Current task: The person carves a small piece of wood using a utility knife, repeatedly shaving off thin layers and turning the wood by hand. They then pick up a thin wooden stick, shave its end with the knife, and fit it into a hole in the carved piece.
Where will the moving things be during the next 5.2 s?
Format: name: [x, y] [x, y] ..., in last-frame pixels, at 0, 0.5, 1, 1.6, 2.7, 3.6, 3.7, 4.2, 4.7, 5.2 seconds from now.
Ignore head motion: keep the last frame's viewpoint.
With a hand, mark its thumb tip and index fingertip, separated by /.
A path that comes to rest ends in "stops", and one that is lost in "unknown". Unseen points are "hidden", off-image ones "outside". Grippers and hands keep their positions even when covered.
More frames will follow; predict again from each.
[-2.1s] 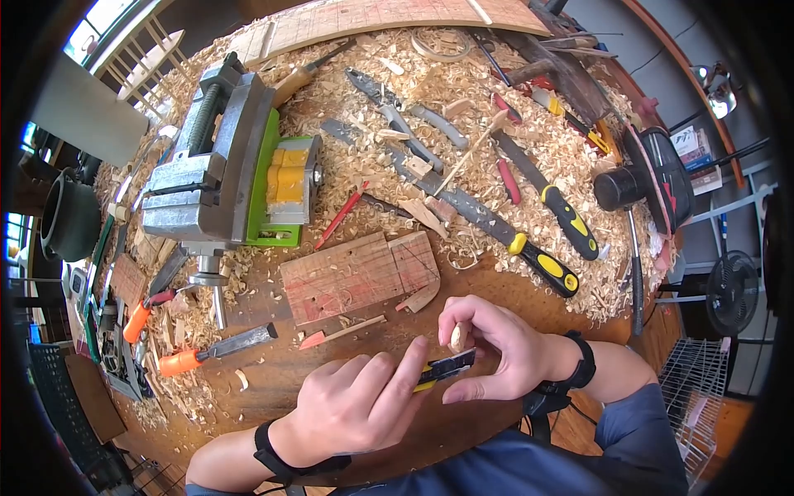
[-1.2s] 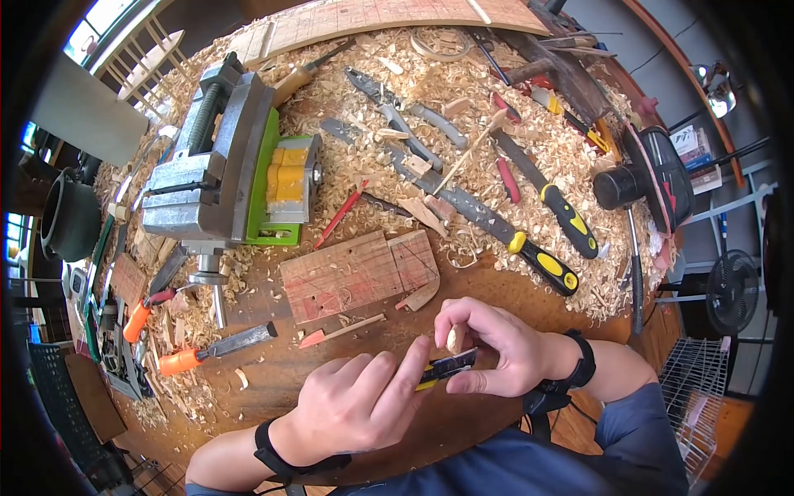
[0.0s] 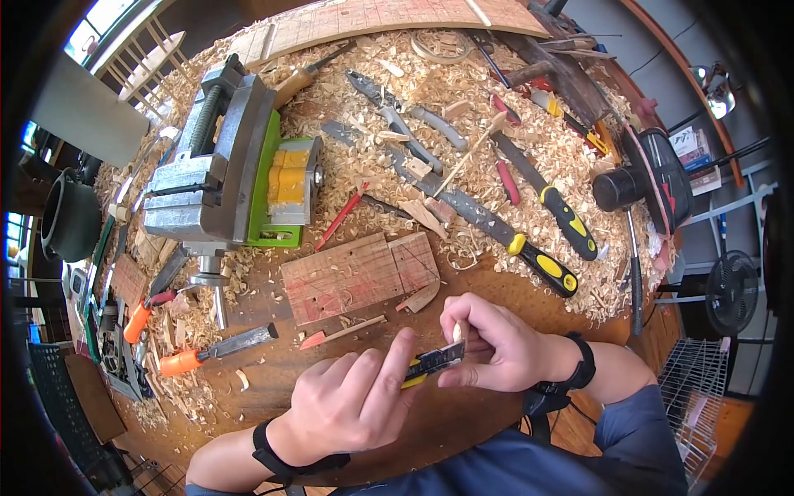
left hand: [403, 381]/[408, 328] [407, 383]/[417, 334] [409, 384]/[415, 334] [410, 384]/[421, 337] [410, 387]/[414, 336] [410, 385]/[409, 331] stops

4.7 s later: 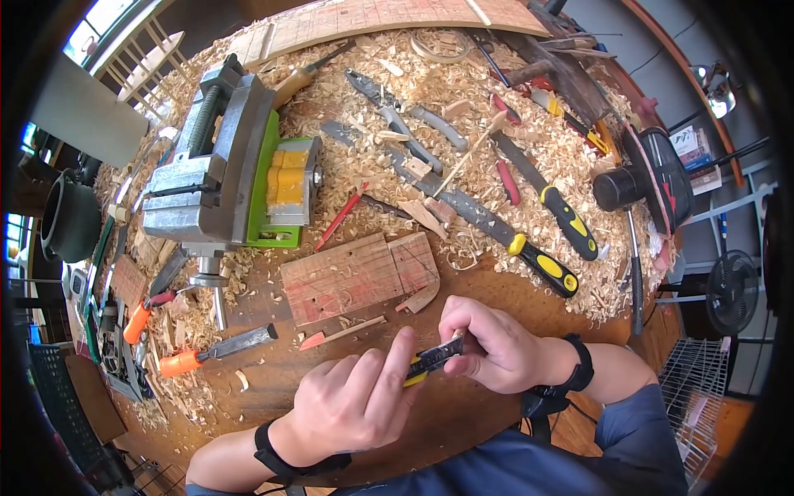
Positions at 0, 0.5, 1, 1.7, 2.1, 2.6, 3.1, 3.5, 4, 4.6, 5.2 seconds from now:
right hand: [440, 385]/[434, 339] [438, 378]/[430, 330] [438, 379]/[436, 332] [440, 377]/[437, 332] [439, 379]/[435, 334] [439, 381]/[437, 338] [441, 380]/[435, 336] [443, 386]/[437, 340] [440, 388]/[445, 346] stops

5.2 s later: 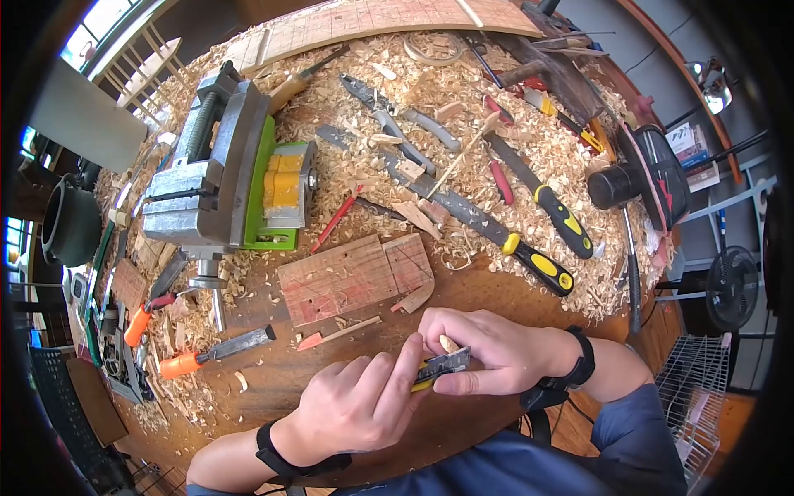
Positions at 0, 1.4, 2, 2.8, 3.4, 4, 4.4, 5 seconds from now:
yellow utility knife: [423, 374] [419, 371] [415, 369] [388, 352] [368, 347] [362, 348] [394, 345] [407, 346]
small carved wood piece: [450, 345] [449, 337] [460, 347] [454, 329] [451, 316] [443, 314] [461, 313] [455, 314]
left hand: [413, 384]/[414, 334] [408, 384]/[410, 329] [408, 380]/[405, 327] [399, 366]/[387, 307] [369, 329]/[398, 315] [371, 364]/[390, 318] [387, 350]/[397, 309] [419, 355]/[401, 317]
right hand: [433, 395]/[441, 351] [433, 381]/[432, 345] [435, 388]/[437, 357] [442, 349]/[419, 338] [443, 328]/[420, 331] [448, 318]/[412, 313] [450, 331]/[426, 309] [434, 375]/[430, 321]

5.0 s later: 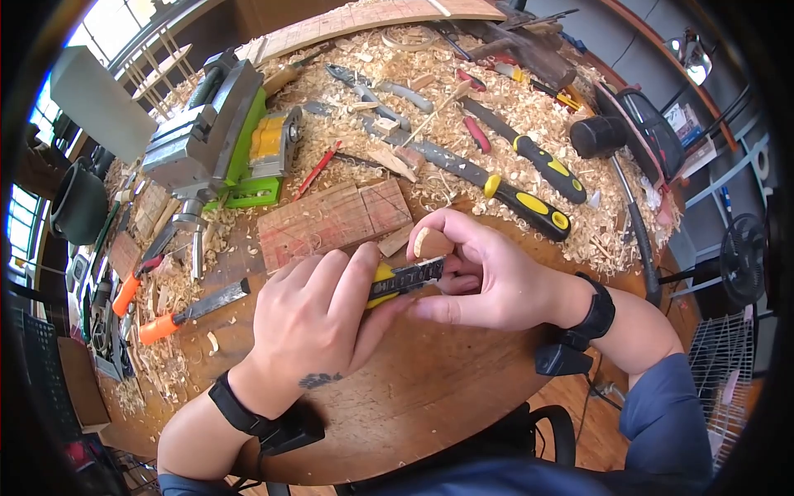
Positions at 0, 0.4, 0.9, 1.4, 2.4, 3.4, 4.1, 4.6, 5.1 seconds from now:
small carved wood piece: [433, 244] [432, 247] [432, 250] [446, 261] [438, 251] [434, 255] [431, 252] [446, 266] [445, 264]
right hand: [416, 320]/[406, 255] [416, 303]/[402, 252] [413, 297]/[405, 256] [416, 305]/[416, 275] [410, 300]/[414, 269] [411, 305]/[417, 276] [406, 301]/[417, 273] [407, 308]/[431, 279] [407, 305]/[427, 280]

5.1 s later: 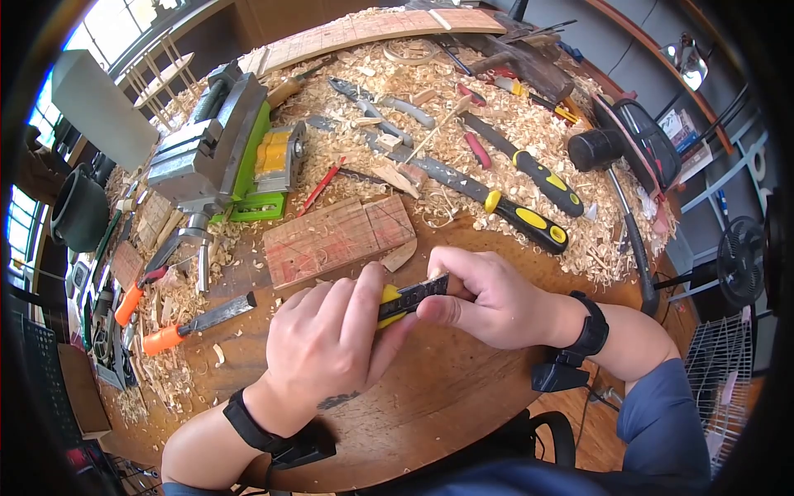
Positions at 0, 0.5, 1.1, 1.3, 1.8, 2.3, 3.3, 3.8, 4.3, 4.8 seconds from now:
right hand: [412, 320]/[431, 294] [413, 316]/[431, 291] [413, 317]/[429, 292] [413, 320]/[428, 290] [413, 316]/[430, 288] [413, 316]/[420, 284] [414, 315]/[427, 289] [412, 343]/[427, 290] [416, 335]/[421, 295] [412, 331]/[437, 297]

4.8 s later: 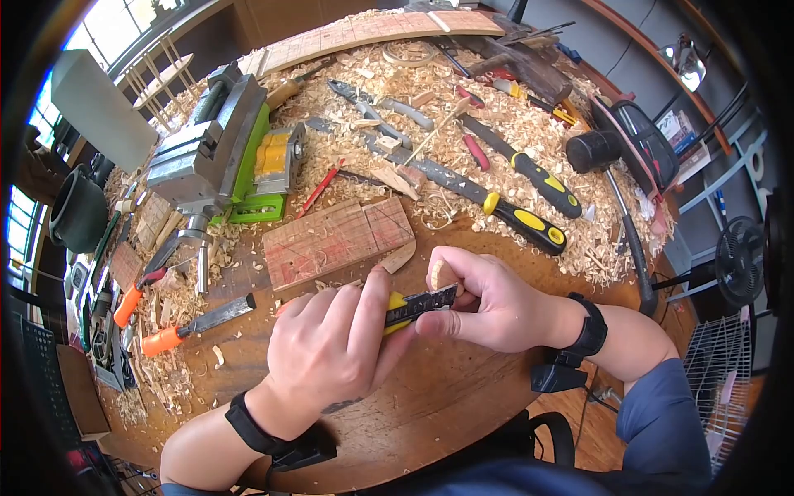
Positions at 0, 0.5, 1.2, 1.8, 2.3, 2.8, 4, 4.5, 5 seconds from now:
small carved wood piece: [443, 275] [442, 271] [440, 278] [446, 279] [441, 278] [442, 273] [456, 292] [441, 279] [443, 276]

